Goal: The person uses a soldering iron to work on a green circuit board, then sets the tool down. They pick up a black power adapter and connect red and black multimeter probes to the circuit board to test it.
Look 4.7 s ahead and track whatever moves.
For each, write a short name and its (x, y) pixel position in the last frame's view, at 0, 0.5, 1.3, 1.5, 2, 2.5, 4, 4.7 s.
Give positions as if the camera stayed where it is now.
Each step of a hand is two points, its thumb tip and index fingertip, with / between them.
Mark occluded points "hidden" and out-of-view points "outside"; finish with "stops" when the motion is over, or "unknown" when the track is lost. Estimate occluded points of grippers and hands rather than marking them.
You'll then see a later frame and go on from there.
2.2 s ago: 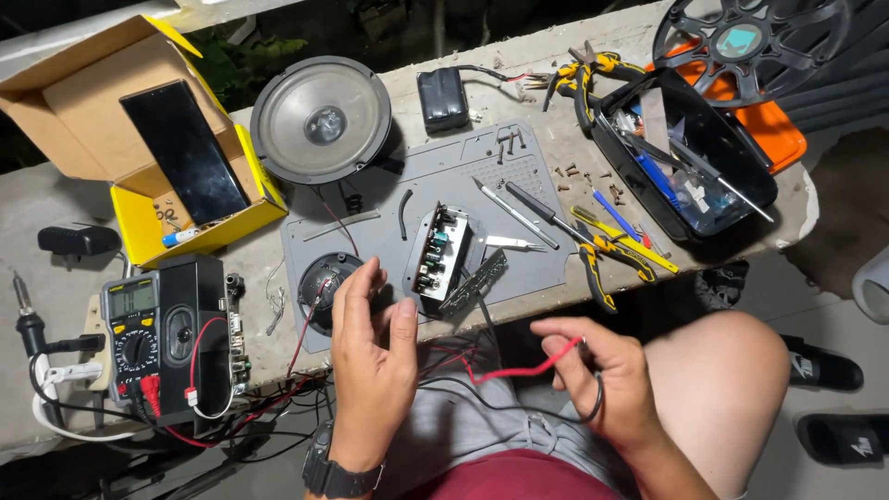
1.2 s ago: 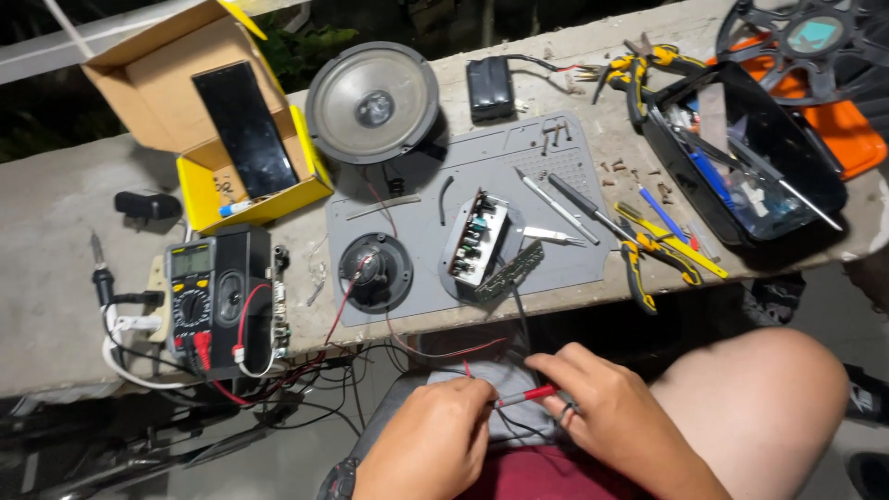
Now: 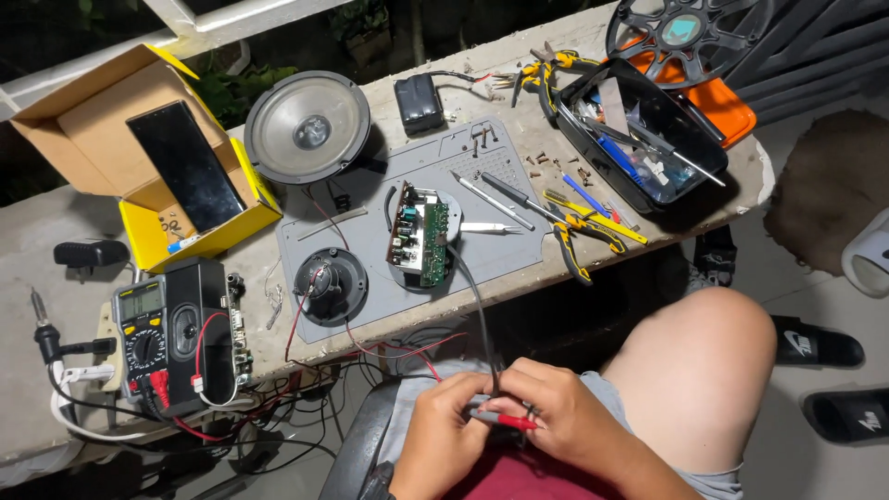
red multimeter probe: (500, 418) (488, 394) (472, 378) (495, 387) (481, 355) (469, 326) (436, 352) (499, 328)
green circuit board assembly: (422, 237) (419, 234) (420, 259) stops
left hand: (479, 416)/(501, 387) (501, 418)/(504, 410) (476, 406)/(470, 435) (507, 427)/(504, 409) outside (466, 345)/(476, 360) (412, 379)/(427, 385) (504, 360)/(516, 371)
right hand: (500, 407)/(495, 401) (527, 375)/(521, 362) (547, 379)/(510, 360) (525, 387)/(495, 359) (520, 350)/(510, 348) (607, 397)/(578, 383) (514, 355)/(509, 346) (548, 418)/(534, 386)

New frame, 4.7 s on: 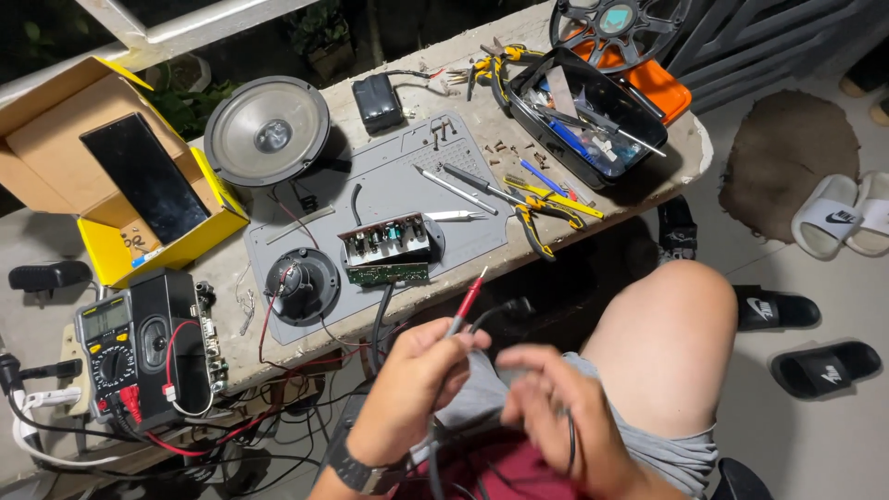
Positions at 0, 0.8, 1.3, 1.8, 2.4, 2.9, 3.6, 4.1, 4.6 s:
red multimeter probe: (464, 308) (381, 307) (404, 305) (406, 304) (396, 303) (328, 275) hidden hidden hidden
black and grey multimeter probe: hidden hidden hidden hidden hidden (484, 286) (492, 247) (456, 234) (448, 207)
black power plug with cord: (517, 308) (478, 288) (452, 288) (440, 293) (413, 299) (338, 270) (371, 302) (353, 295) (364, 308)
left hand: (471, 338)/(484, 348) (378, 327)/(398, 301) (402, 309)/(421, 292) (403, 308)/(422, 289) (411, 295)/(426, 296) (369, 280)/(353, 281) (391, 311)/(383, 290) (376, 308)/(360, 275) (386, 320)/(381, 288)
right hand: (516, 387)/(503, 361) (491, 284)/(477, 250) (460, 275)/(436, 267) (455, 291)/(434, 270) (429, 303)/(422, 268) (530, 230)/(460, 260) (472, 249)/(467, 235) (433, 238)/(420, 216) (416, 193)/(410, 193)

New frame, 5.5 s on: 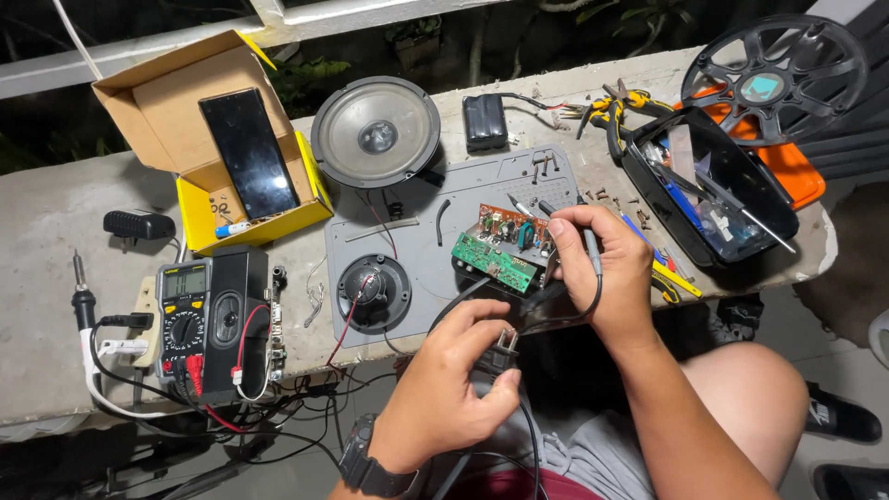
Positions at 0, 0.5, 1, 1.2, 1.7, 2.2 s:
black and grey multimeter probe: (592, 250) (571, 288) (521, 345) (551, 340) (564, 330) (540, 336)
green circuit board assembly: (503, 250) (510, 253) (476, 272) (473, 268) (449, 273) (449, 273)
black power plug with cord: (497, 356) (468, 341) (451, 368) (446, 359) (428, 348) (428, 349)
left hand: (510, 374)/(510, 337) (478, 355)/(482, 323) (463, 381)/(469, 344) (460, 373)/(465, 337) (442, 361)/(445, 326) (442, 361)/(442, 325)
right hand: (557, 223)/(555, 225) (541, 252)/(545, 242) (500, 318)/(482, 297) (525, 313)/(510, 284) (530, 322)/(506, 292) (502, 322)/(495, 311)

